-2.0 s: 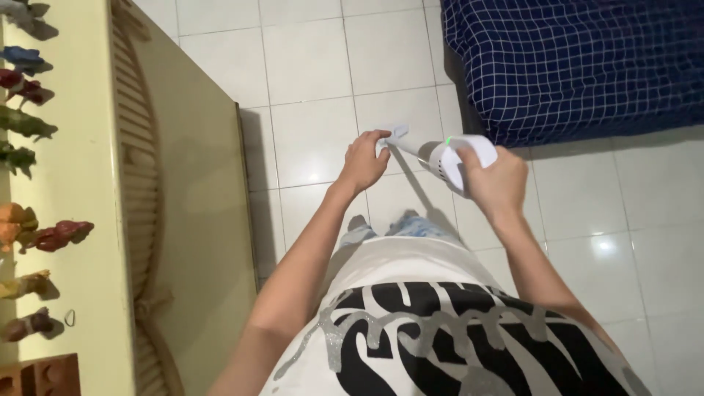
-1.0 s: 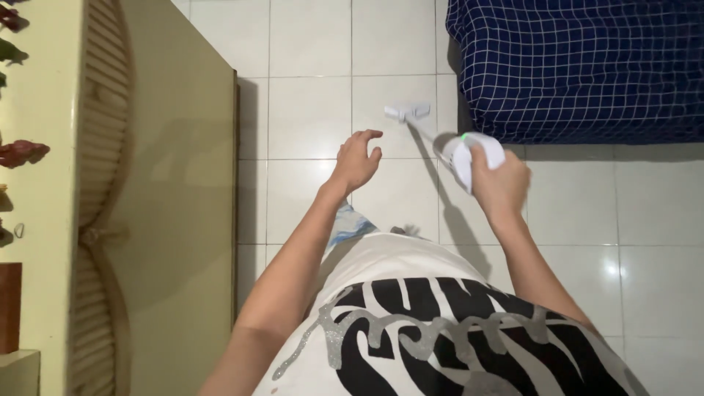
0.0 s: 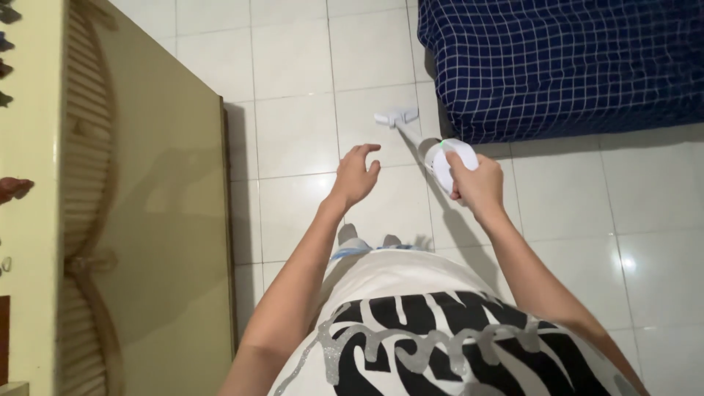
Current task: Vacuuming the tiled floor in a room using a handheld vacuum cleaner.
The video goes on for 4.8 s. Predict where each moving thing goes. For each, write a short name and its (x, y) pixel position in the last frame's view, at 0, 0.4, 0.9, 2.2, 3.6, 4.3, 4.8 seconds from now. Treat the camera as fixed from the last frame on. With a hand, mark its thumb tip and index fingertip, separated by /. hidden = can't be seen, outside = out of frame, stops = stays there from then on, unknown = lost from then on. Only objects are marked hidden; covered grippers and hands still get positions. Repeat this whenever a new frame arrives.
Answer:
white handheld stick vacuum cleaner: (437, 155) (434, 138) (422, 145) (417, 142) (488, 162) (450, 170) (461, 216)
left hand: (376, 162)/(377, 147) (362, 153)/(364, 137) (349, 144)/(351, 128) (352, 160)/(357, 146) (406, 177)/(401, 161) (386, 217)/(379, 201) (382, 258)/(372, 238)
right hand: (449, 154)/(451, 174) (447, 138)/(455, 149) (435, 137)/(432, 161) (430, 139)/(428, 163) (500, 131)/(519, 168) (469, 182)/(473, 189) (481, 212)/(488, 191)

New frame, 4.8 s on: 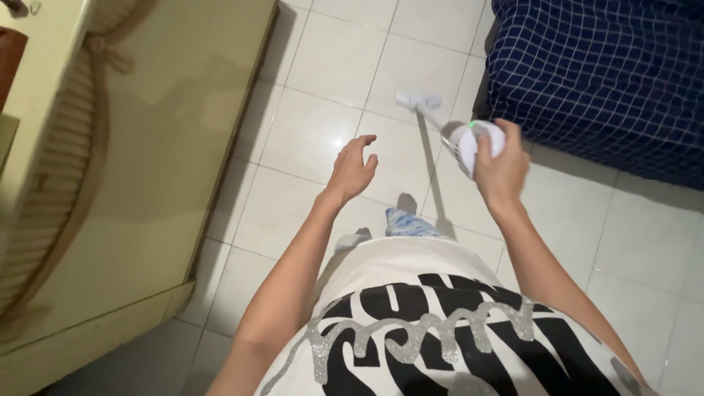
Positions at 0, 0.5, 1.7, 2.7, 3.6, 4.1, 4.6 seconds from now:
white handheld stick vacuum cleaner: (463, 137) (473, 175) (562, 192) (552, 203) (543, 178) (667, 208) (565, 179)
left hand: (374, 156)/(372, 137) (383, 178)/(386, 162) (465, 180)/(462, 163) (455, 210)/(449, 194) (482, 251)/(470, 235) (546, 241)/(530, 227) (551, 263)/(534, 250)
right hand: (483, 136)/(498, 120) (497, 167)/(510, 152) (588, 174)/(582, 156) (572, 188)/(570, 168) (562, 173)/(560, 153) (690, 192)/(677, 169) (581, 170)/(575, 152)

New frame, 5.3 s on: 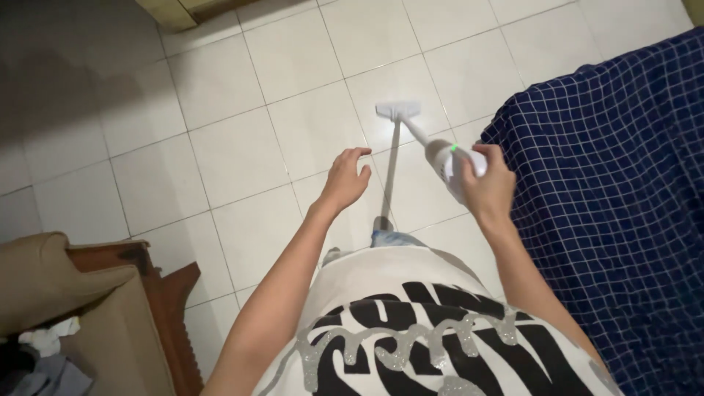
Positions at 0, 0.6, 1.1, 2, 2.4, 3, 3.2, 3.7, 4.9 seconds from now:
white handheld stick vacuum cleaner: (447, 158) (438, 164) (414, 155) (401, 172) (372, 142) (391, 160) (367, 135) (404, 164) (371, 170)
left hand: (366, 167)/(369, 151) (369, 171)/(373, 155) (358, 176)/(360, 160) (335, 173)/(335, 158) (326, 179)/(325, 162) (326, 175)/(325, 160) (318, 183)/(314, 168) (334, 173)/(331, 158) (317, 179)/(316, 165)
right hand: (464, 158)/(476, 147) (453, 153)/(467, 138) (427, 157)/(438, 144) (420, 173)/(427, 157) (381, 146)/(391, 134) (407, 158)/(413, 143) (377, 138)/(384, 124) (416, 153)/(422, 137) (382, 163)/(394, 172)

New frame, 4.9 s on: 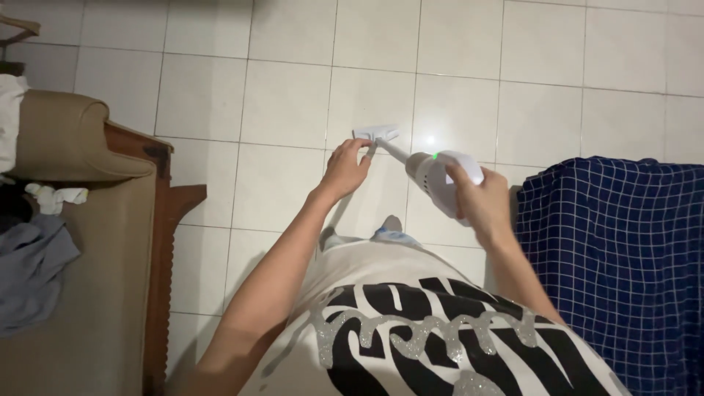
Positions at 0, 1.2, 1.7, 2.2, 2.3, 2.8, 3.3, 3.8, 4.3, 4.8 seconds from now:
white handheld stick vacuum cleaner: (430, 171) (386, 158) (354, 147) (364, 154) (354, 140) (359, 137) (373, 131) (359, 131) (363, 119) (339, 120)
left hand: (366, 157)/(370, 144) (296, 171)/(297, 157) (246, 184)/(247, 170) (250, 178)/(249, 165) (250, 179)/(249, 165) (280, 176)/(278, 162) (296, 165)/(293, 152) (301, 173)/(297, 161) (313, 164)/(309, 150) (311, 173)/(306, 161)
right hand: (447, 168)/(449, 181) (408, 143)/(413, 177) (371, 139)/(378, 170) (388, 137)/(398, 167) (372, 124)/(383, 154) (376, 122)/(390, 155) (394, 120)/(406, 147) (376, 144)/(388, 153) (377, 114)/(379, 94) (354, 126)/(352, 103)

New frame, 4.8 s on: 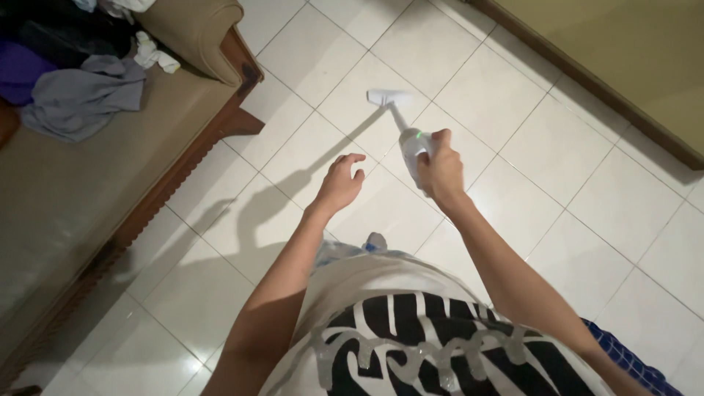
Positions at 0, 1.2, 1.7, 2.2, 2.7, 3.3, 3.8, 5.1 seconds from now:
white handheld stick vacuum cleaner: (415, 145) (381, 137) (365, 132) (343, 148) (334, 158) (332, 191) (343, 211) (315, 221)
left hand: (360, 171)/(363, 159) (327, 155)/(333, 142) (317, 156)/(323, 144) (291, 160)/(297, 148) (289, 171)/(296, 159) (294, 201)/(300, 187) (300, 241)/(304, 225) (248, 256)/(254, 239)
right hand: (423, 158)/(434, 138) (393, 123)/(402, 113) (377, 131)/(388, 121) (354, 147)/(364, 136) (349, 168)/(357, 155) (342, 211)/(354, 214) (353, 225)/(370, 229) (325, 229)/(340, 243)

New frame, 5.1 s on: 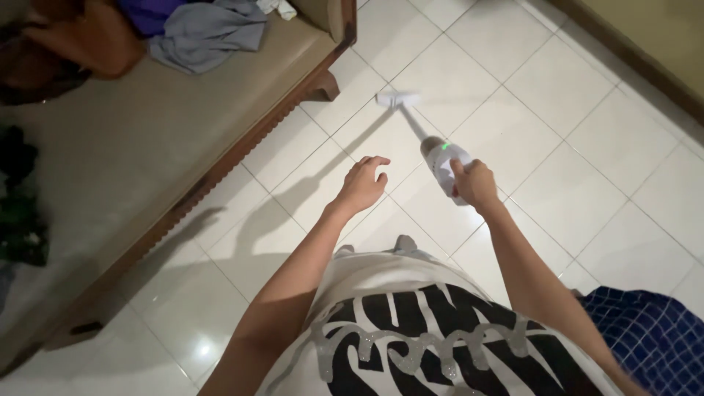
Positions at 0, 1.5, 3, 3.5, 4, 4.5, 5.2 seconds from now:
white handheld stick vacuum cleaner: (439, 155) (438, 255) (361, 194) (349, 235) (352, 200) (362, 229) (371, 180)
left hand: (383, 176)/(387, 162) (377, 245)/(384, 231) (309, 239)/(318, 224) (307, 228)/(316, 212) (288, 231)/(295, 216) (306, 218)/(310, 202) (328, 199)/(329, 184)
right hand: (454, 161)/(459, 180) (460, 256)/(475, 268) (364, 211)/(371, 220) (365, 227)/(385, 243) (356, 214)/(368, 227) (385, 224)/(418, 219) (388, 183)/(403, 181)

